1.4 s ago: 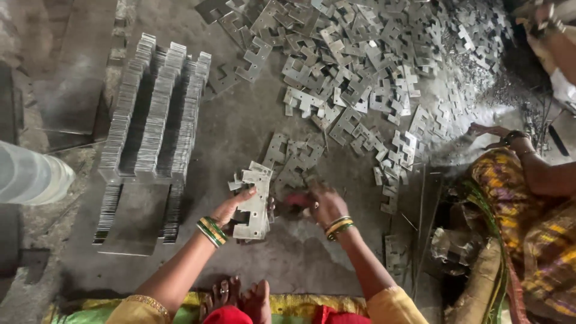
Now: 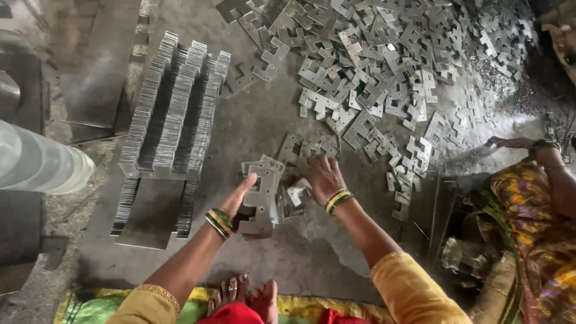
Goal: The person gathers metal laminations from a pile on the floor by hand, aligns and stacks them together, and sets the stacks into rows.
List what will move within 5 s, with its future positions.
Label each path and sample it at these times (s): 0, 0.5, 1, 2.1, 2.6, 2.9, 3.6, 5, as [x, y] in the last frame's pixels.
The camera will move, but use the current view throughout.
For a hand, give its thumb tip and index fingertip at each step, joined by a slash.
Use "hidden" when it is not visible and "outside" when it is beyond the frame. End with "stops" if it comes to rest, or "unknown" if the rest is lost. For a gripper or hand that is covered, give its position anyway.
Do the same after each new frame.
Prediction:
thick bundle of E-shaped laminations: [259, 198] [265, 199] [257, 193] [249, 188] [258, 193] [254, 198] [244, 203] [146, 187]
left hand: [254, 177]/[270, 186] [257, 175]/[275, 183] [250, 176]/[265, 185] [240, 173]/[258, 178] [247, 176]/[264, 180] [248, 181]/[266, 183] [238, 184]/[256, 185] [132, 219]/[68, 152]
right hand: [315, 181]/[300, 169] [305, 172]/[314, 150] [313, 178]/[330, 167] [301, 154]/[306, 149] [291, 200]/[308, 188] [309, 199]/[318, 190] [279, 190]/[280, 176] [170, 209]/[213, 171]

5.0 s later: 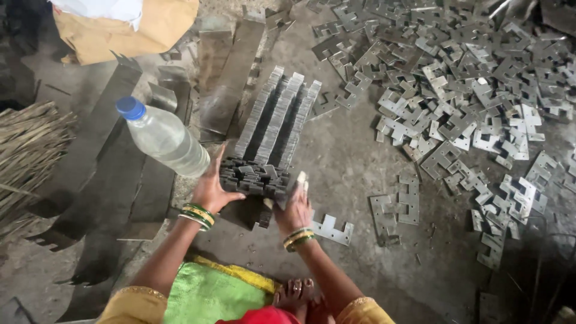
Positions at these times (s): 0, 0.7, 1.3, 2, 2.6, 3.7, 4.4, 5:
small bundle of E-shaped laminations: hidden hidden hidden [328, 224] [319, 235] [326, 223] [325, 227] [320, 226]
long bent wire hook: [549, 277] [549, 277] [549, 277] [549, 277] [549, 277] [549, 277] [542, 261] [537, 99]
E-shaped metal lamination: [383, 220] [383, 220] [383, 220] [403, 246] hidden hidden hidden hidden
left hand: [243, 199]/[220, 143] [237, 200]/[227, 148] [335, 227]/[341, 218] [338, 223]/[329, 207] [323, 236]/[317, 223] [333, 226]/[333, 210] [330, 230]/[325, 211] [321, 235]/[321, 220]
right hand: [267, 201]/[303, 177] [268, 202]/[275, 180] [389, 226]/[398, 218] [394, 240]/[404, 234] [412, 211]/[438, 203] outside outside [492, 149]/[505, 140]

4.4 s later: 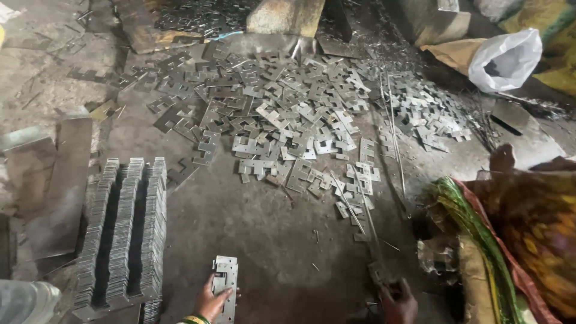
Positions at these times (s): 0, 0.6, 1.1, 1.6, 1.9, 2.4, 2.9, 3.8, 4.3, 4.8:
small bundle of E-shaped laminations: [224, 288] [220, 289] [222, 288] [224, 284] [223, 282] [226, 282] [223, 285] [232, 279] [230, 278] [232, 283]
long bent wire hook: [362, 221] [300, 108] [287, 116] [282, 187] [269, 206] [207, 209] [289, 248] [340, 151] [280, 234] [365, 191]
left hand: [230, 289]/[218, 272] [224, 299]/[219, 283] [226, 298]/[223, 283] [229, 286]/[222, 275] [230, 282]/[222, 269] [229, 283]/[223, 275] [231, 284]/[226, 270] [237, 280]/[224, 267] [236, 281]/[232, 270] [238, 284]/[235, 272]
right hand: [385, 285]/[397, 282] [309, 150]/[314, 140] [301, 167]/[301, 167] [309, 255]/[311, 241] [321, 276]/[322, 254] [259, 236]/[255, 222] [365, 287]/[360, 280] [333, 183]/[342, 179] [292, 305]/[303, 279] [363, 237]/[371, 220]

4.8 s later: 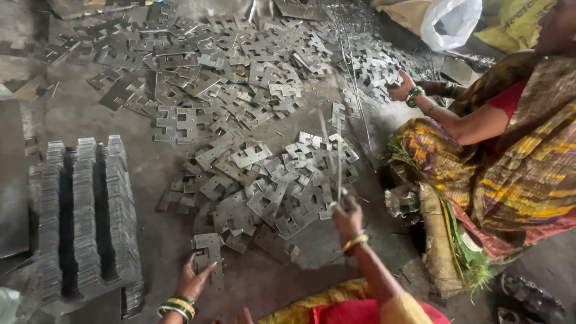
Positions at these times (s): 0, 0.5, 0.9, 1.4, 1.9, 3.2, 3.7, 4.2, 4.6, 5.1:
small bundle of E-shaped laminations: [208, 263] [209, 267] [206, 266] [203, 269] [208, 260] [209, 264] [206, 265] [204, 266] [210, 264] [245, 257]
long bent wire hook: [334, 157] [340, 133] [367, 110] [358, 118] [296, 191] [367, 169] [350, 221] [375, 233] [384, 191] [389, 198]
left hand: [214, 263]/[210, 252] [213, 269]/[204, 262] [211, 271]/[201, 258] [210, 277]/[202, 264] [214, 263]/[202, 252] [217, 264]/[209, 255] [214, 265]/[210, 255] [212, 264]/[208, 254] [216, 267]/[212, 253] [250, 254]/[247, 241]
right hand: [332, 205]/[339, 189] [339, 167]/[347, 158] [370, 149]/[370, 153] [355, 158]/[359, 150] [321, 267]/[324, 248] [362, 218]/[371, 207] [358, 281]/[366, 258] [396, 298]/[399, 279] [404, 244]/[408, 226] [337, 189]/[331, 179]

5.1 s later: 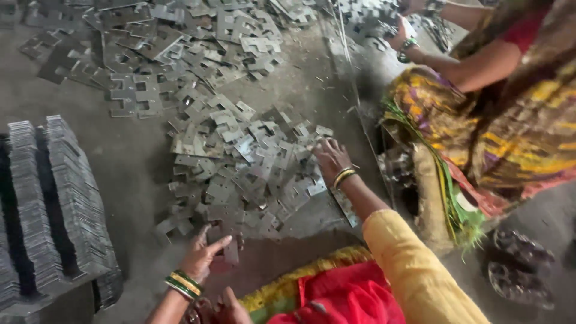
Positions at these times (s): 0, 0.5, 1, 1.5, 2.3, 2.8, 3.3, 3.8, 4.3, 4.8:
small bundle of E-shaped laminations: [222, 239] [239, 216] [238, 214] [234, 224] [225, 237] [229, 239] [221, 236] [225, 240] [231, 237] [218, 242]
left hand: [228, 237]/[224, 222] [239, 211]/[233, 201] [218, 197]/[241, 199] [199, 201]/[231, 198] [196, 212]/[225, 211] [200, 211]/[234, 211] [187, 212]/[220, 214] [201, 213]/[233, 214] [242, 232]/[241, 225] [227, 229]/[228, 228]
right hand: [320, 160]/[314, 148] [311, 173]/[304, 163] [318, 177]/[321, 165] [322, 174]/[324, 163] [294, 213]/[282, 188] [260, 222]/[249, 200] [253, 223]/[262, 209] [278, 209]/[268, 192] [262, 197]/[275, 190] [258, 204]/[275, 182]

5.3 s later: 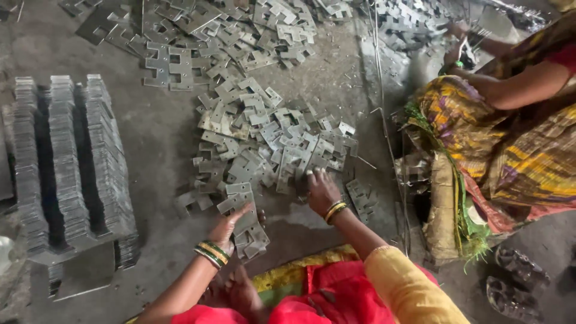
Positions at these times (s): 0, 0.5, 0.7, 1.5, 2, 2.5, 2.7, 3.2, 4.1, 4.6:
small bundle of E-shaped laminations: [244, 221] [247, 219] [248, 216] [245, 216] [237, 214] [241, 217] [241, 218] [239, 208] [231, 210] [230, 217]
left hand: [247, 206]/[253, 203] [255, 208]/[253, 202] [254, 205]/[253, 199] [248, 201]/[251, 198] [225, 189]/[233, 187] [231, 192]/[252, 201] [226, 188]/[246, 195] [233, 196]/[244, 196] [227, 198]/[232, 191] [226, 211]/[235, 212]
right hand: [312, 190]/[311, 172] [309, 187]/[308, 174] [308, 186]/[308, 178] [322, 172]/[325, 163] [277, 177]/[298, 165] [287, 179]/[280, 159] [298, 161]/[310, 147] [304, 184]/[307, 168] [278, 176]/[285, 160] [299, 181]/[296, 171]

